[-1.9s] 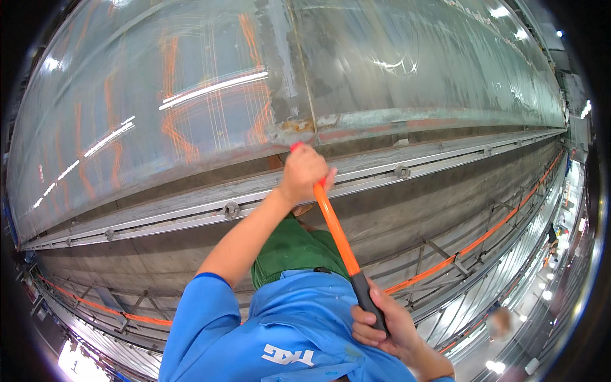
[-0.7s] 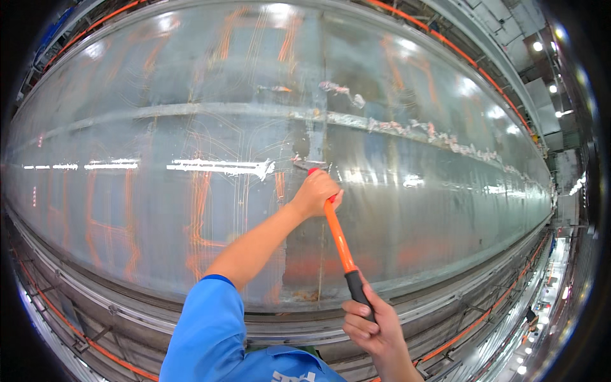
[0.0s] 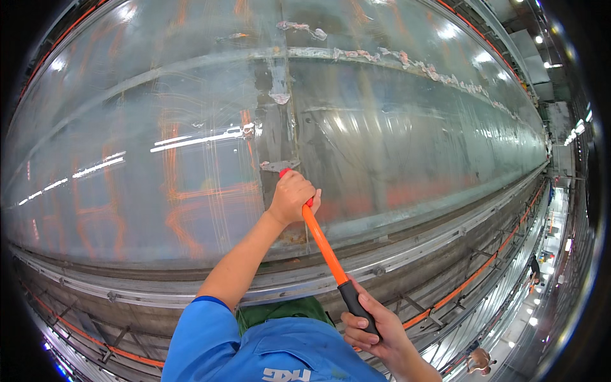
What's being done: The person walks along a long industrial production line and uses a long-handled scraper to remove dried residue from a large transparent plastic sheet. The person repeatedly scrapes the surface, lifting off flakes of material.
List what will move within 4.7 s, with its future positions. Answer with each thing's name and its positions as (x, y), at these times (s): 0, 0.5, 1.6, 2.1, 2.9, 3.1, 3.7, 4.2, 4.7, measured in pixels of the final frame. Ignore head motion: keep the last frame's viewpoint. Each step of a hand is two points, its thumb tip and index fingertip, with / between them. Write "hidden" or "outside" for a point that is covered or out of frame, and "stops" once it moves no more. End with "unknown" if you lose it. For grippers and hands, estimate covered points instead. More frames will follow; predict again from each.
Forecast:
orange long-handled scraper: (325, 248) (322, 194) (325, 164) (352, 235) (338, 85) (320, 157) (306, 141) (308, 102) (307, 119)
left hand: (317, 192)/(307, 200) (314, 150)/(304, 158) (316, 123)/(307, 124) (351, 192)/(338, 197) (327, 60)/(318, 65) (317, 117)/(309, 121) (299, 101)/(293, 107) (296, 71)/(289, 77) (299, 93)/(293, 99)
right hand: (365, 296)/(346, 278) (373, 239)/(353, 236) (376, 205)/(358, 205) (392, 283)/(377, 270) (383, 107)/(361, 110) (340, 260)/(346, 197) (323, 217)/(339, 220) (332, 151)/(346, 157) (341, 204)/(362, 203)

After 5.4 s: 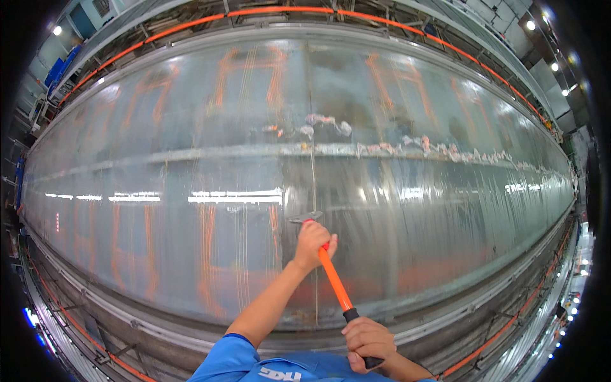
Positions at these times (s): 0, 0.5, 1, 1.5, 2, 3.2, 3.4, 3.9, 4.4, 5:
orange long-handled scraper: (337, 283) (351, 235) (359, 201) (338, 314) (335, 285) (333, 232) (330, 193) (341, 266) (337, 375) outside
left hand: (334, 237)/(326, 244) (347, 193)/(340, 199) (350, 165)/(343, 171) (340, 266)/(331, 272) (333, 236)/(324, 244) (330, 189)/(322, 195) (326, 156)/(319, 161) (339, 228)/(333, 230) (332, 334)/(323, 338) (318, 334)/(309, 339)
right hand: (349, 348)/(356, 352) (361, 293)/(368, 298) (376, 245)/(382, 254) (342, 373)/(350, 377) (336, 354)/(350, 355) (346, 294)/(346, 293) (344, 241)/(345, 239) (354, 322)/(354, 321) outside outside

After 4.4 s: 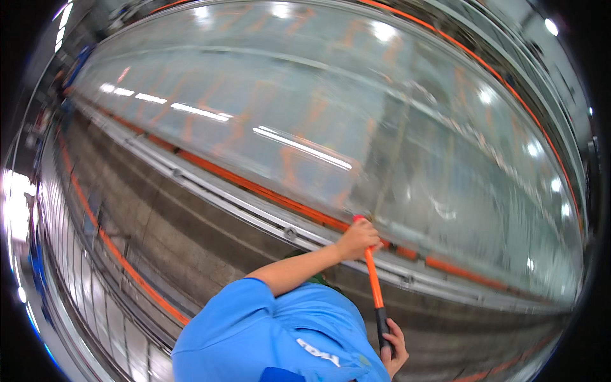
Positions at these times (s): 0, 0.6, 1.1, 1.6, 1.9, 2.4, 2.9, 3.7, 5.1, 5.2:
orange long-handled scraper: (375, 283) (354, 280) (388, 187) (408, 103) (400, 172) (346, 288) (355, 251) (399, 98) (363, 206) (365, 197)
left hand: (378, 246)/(369, 246) (369, 237)/(359, 240) (395, 164)/(385, 168) (412, 96)/(404, 98) (402, 157)/(390, 156) (365, 246)/(355, 247) (368, 216)/(357, 220) (402, 93)/(395, 96) (369, 183)/(360, 188) (371, 175)/(362, 179)
right hand: (386, 343)/(381, 339) (340, 336)/(341, 345) (395, 211)/(390, 231) (419, 96)/(414, 112) (422, 193)/(420, 215) (325, 349)/(329, 354) (345, 308)/(345, 319) (411, 89)/(410, 108) (362, 252)/(360, 269) (369, 234)/(366, 253)

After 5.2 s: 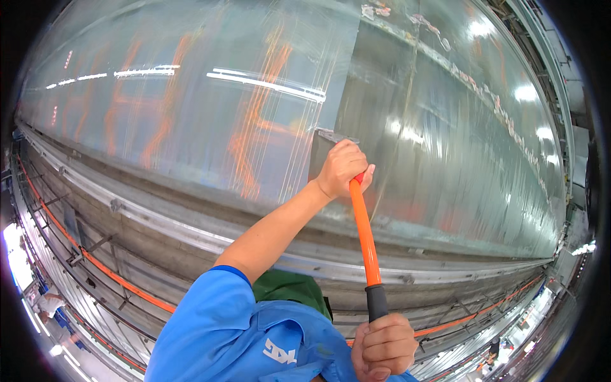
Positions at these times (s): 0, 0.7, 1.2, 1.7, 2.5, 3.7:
orange long-handled scraper: (368, 248) (423, 99) (402, 271) (316, 310) (304, 271) (350, 244)
left hand: (370, 168)/(357, 176) (403, 68)/(391, 72) (393, 195)/(376, 186) (340, 269)/(328, 263) (337, 199)/(322, 206) (373, 191)/(354, 185)
right hand: (374, 380)/(368, 366) (501, 160)/(476, 189) (433, 369)/(426, 356) (285, 369)/(297, 372) (263, 345)/(278, 350) (316, 332)/(326, 341)

